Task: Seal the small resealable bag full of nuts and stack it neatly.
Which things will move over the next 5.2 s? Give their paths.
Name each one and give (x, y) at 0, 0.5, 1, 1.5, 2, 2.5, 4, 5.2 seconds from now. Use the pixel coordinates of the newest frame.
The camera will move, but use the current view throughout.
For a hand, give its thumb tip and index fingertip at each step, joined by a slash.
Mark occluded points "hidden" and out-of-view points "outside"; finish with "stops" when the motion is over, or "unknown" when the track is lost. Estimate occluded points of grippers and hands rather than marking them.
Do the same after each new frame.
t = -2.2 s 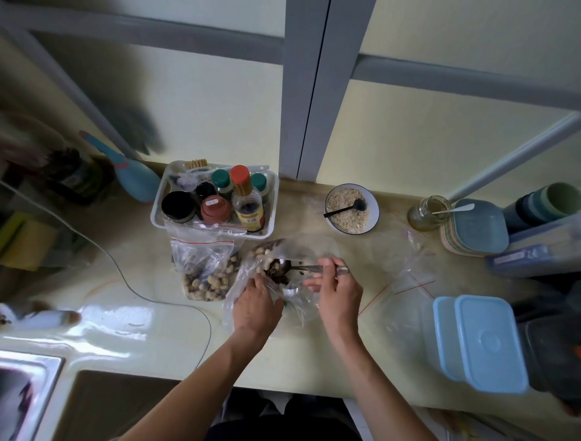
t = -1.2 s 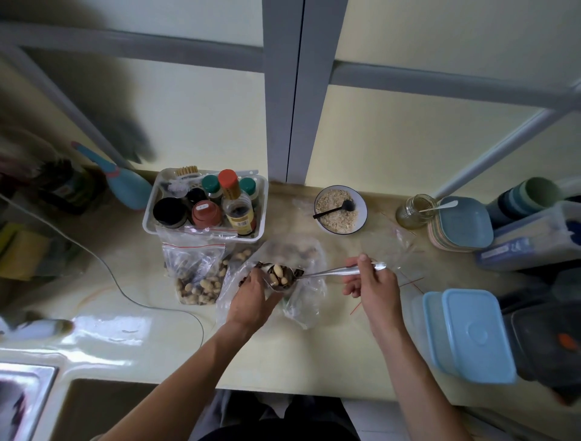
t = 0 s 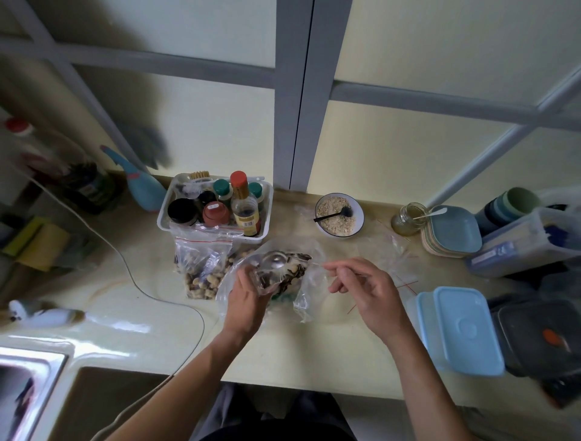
long metal spoon: (313, 265) (302, 267) (305, 264) (299, 273) (278, 273) (296, 273) (296, 274) (289, 256)
left hand: (279, 286)/(258, 269) (272, 294)/(253, 277) (265, 300)/(248, 279) (267, 299)/(255, 282) (261, 302)/(250, 286) (264, 297)/(251, 279) (271, 284)/(255, 266) (265, 279)/(248, 259)
right hand: (341, 268)/(327, 266) (314, 269)/(308, 271) (313, 262)/(309, 262) (305, 267)/(304, 275) (284, 265)/(276, 270) (324, 269)/(309, 271) (312, 283)/(299, 277) (293, 250)/(292, 256)

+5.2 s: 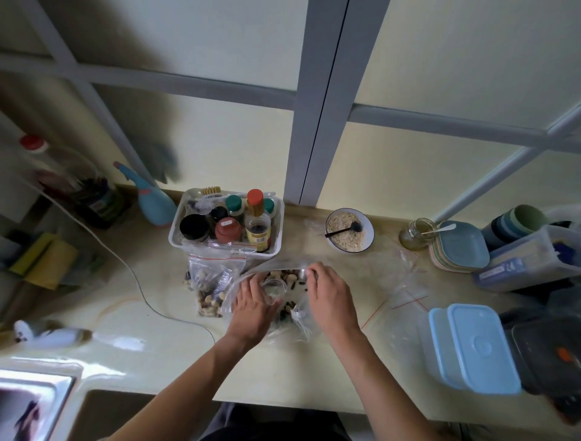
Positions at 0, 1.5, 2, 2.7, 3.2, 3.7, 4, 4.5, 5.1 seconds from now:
long metal spoon: (307, 275) (321, 286) (304, 292) (319, 259) (309, 278) (284, 282) (289, 286) (325, 281) (306, 286)
small clear resealable bag: (274, 295) (280, 300) (278, 306) (274, 296) (266, 292) (263, 291) (262, 291) (267, 293) (276, 300)
left hand: (281, 297)/(261, 276) (293, 304)/(273, 282) (287, 307)/(267, 279) (280, 297)/(263, 271) (277, 291)/(256, 270) (270, 296)/(254, 275) (264, 298)/(250, 275) (269, 300)/(254, 274) (286, 303)/(266, 275)
right hand: (311, 269)/(310, 275) (357, 275)/(340, 286) (331, 299)/(317, 299) (357, 266)/(346, 266) (324, 280)/(316, 281) (290, 287)/(286, 290) (304, 283)/(294, 288) (353, 283)/(338, 286) (340, 286)/(326, 291)

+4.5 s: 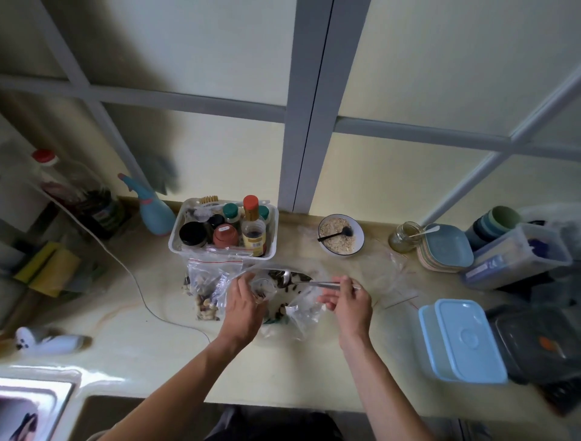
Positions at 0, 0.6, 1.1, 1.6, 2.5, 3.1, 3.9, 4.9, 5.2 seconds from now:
long metal spoon: (320, 285) (306, 291) (303, 288) (320, 265) (317, 296) (321, 305) stops
small clear resealable bag: (263, 293) (271, 298) (270, 299) (265, 295) (265, 303) (265, 297) (200, 317) (197, 303) (193, 312)
left hand: (266, 299)/(251, 276) (282, 302)/(263, 276) (279, 298)/(262, 274) (270, 294)/(254, 276) (275, 294)/(259, 274) (270, 293)/(245, 267) (188, 323)/(186, 326) (203, 292)/(189, 270) (256, 305)/(250, 281)
right hand: (344, 280)/(330, 283) (331, 280)/(318, 285) (324, 291)/(312, 288) (344, 263)/(333, 263) (331, 301)/(328, 319) (278, 289)/(277, 287) (210, 285)/(206, 282) (273, 291)/(266, 289) (342, 295)/(335, 294)

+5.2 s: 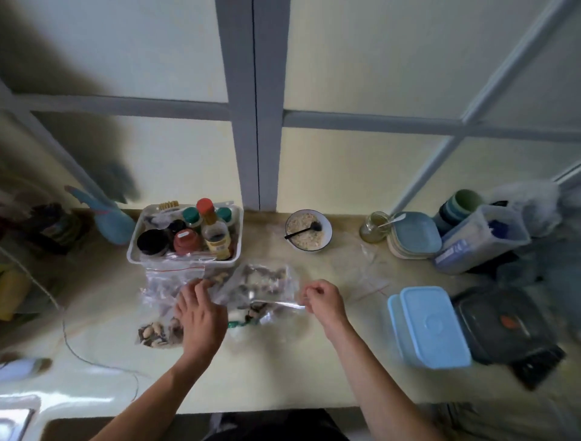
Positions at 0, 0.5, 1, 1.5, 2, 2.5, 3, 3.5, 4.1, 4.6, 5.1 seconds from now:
small clear resealable bag: hidden (371, 262) (364, 261) (362, 261) (355, 265) (354, 253) (289, 291) (278, 299) (276, 322) (269, 323) (272, 312)
left hand: (218, 311)/(210, 287) (272, 307)/(281, 296) (287, 292)/(297, 290) (289, 293)/(303, 289) (287, 304)/(303, 302) (274, 313)/(289, 308) (291, 304)/(280, 297) (277, 305)/(271, 305) (274, 319)/(282, 326) (247, 310)/(241, 328) (253, 301)/(251, 300)
right hand: (309, 293)/(302, 292) (361, 272)/(357, 259) (367, 275)/(384, 268) (379, 271)/(384, 266) (347, 290)/(342, 294) (343, 273)/(342, 266) (291, 292)/(290, 292) (277, 303)/(276, 309) (280, 313)/(285, 319) (294, 321)/(295, 320) (286, 315)/(292, 313)

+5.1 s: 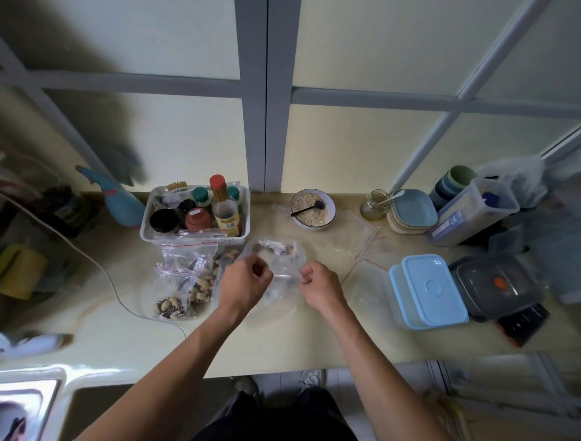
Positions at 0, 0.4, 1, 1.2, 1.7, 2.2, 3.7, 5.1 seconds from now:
long metal spoon: hidden hidden hidden (280, 274) (282, 267) (268, 272) (299, 259) (269, 264)
small clear resealable bag: (285, 279) (278, 285) (272, 284) (277, 290) (251, 283) (246, 286) (262, 283) (251, 289)
large thin plastic bag of nuts and seeds: (264, 268) (264, 268) (264, 268) (264, 268) (264, 268) (256, 269) (267, 272) (250, 274)
left hand: (268, 269)/(265, 268) (290, 310)/(280, 252) (286, 292)/(281, 267) (282, 303)/(280, 282) (265, 294)/(252, 273) (257, 295)/(255, 293) (270, 289)/(250, 276) (256, 299)/(235, 285)
right hand: (298, 282)/(303, 280) (277, 272)/(280, 285) (265, 269)/(269, 274) (291, 263)/(286, 264) (304, 265)/(306, 266) (262, 266)/(254, 269) (305, 238)/(306, 245) (267, 255)/(263, 259)

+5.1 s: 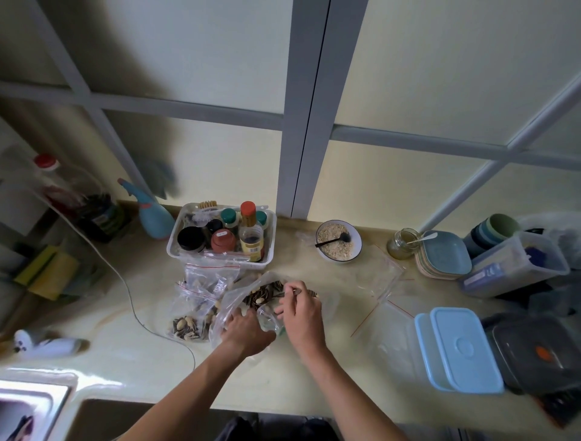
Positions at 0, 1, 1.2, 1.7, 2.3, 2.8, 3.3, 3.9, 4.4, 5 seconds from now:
long metal spoon: (288, 295) (309, 284) (318, 284) (314, 289) (299, 299) (306, 286) (310, 297) (311, 305) (328, 280) (317, 297)
small clear resealable bag: (268, 320) (266, 313) (263, 308) (275, 308) (271, 299) (268, 302) (268, 302) (266, 313) (286, 294) (274, 314)
large thin plastic bag of nuts and seeds: (268, 302) (279, 308) (279, 307) (282, 308) (280, 309) (278, 311) (277, 310) (280, 309) (298, 291) (286, 311)
left hand: (272, 333)/(252, 313) (271, 323)/(260, 310) (270, 316)/(263, 315) (287, 324)/(284, 311) (284, 303)/(263, 286) (279, 303)/(256, 301) (276, 307)/(248, 294) (275, 309)/(256, 309) (283, 293)/(268, 288) (276, 315)/(255, 301)
right hand: (289, 289)/(285, 292) (339, 274)/(326, 277) (349, 273)/(337, 276) (340, 270)/(327, 279) (312, 298)/(299, 297) (324, 284)/(312, 284) (316, 284)/(316, 290) (305, 301)/(296, 291) (340, 260)/(334, 262) (325, 282)/(325, 290)

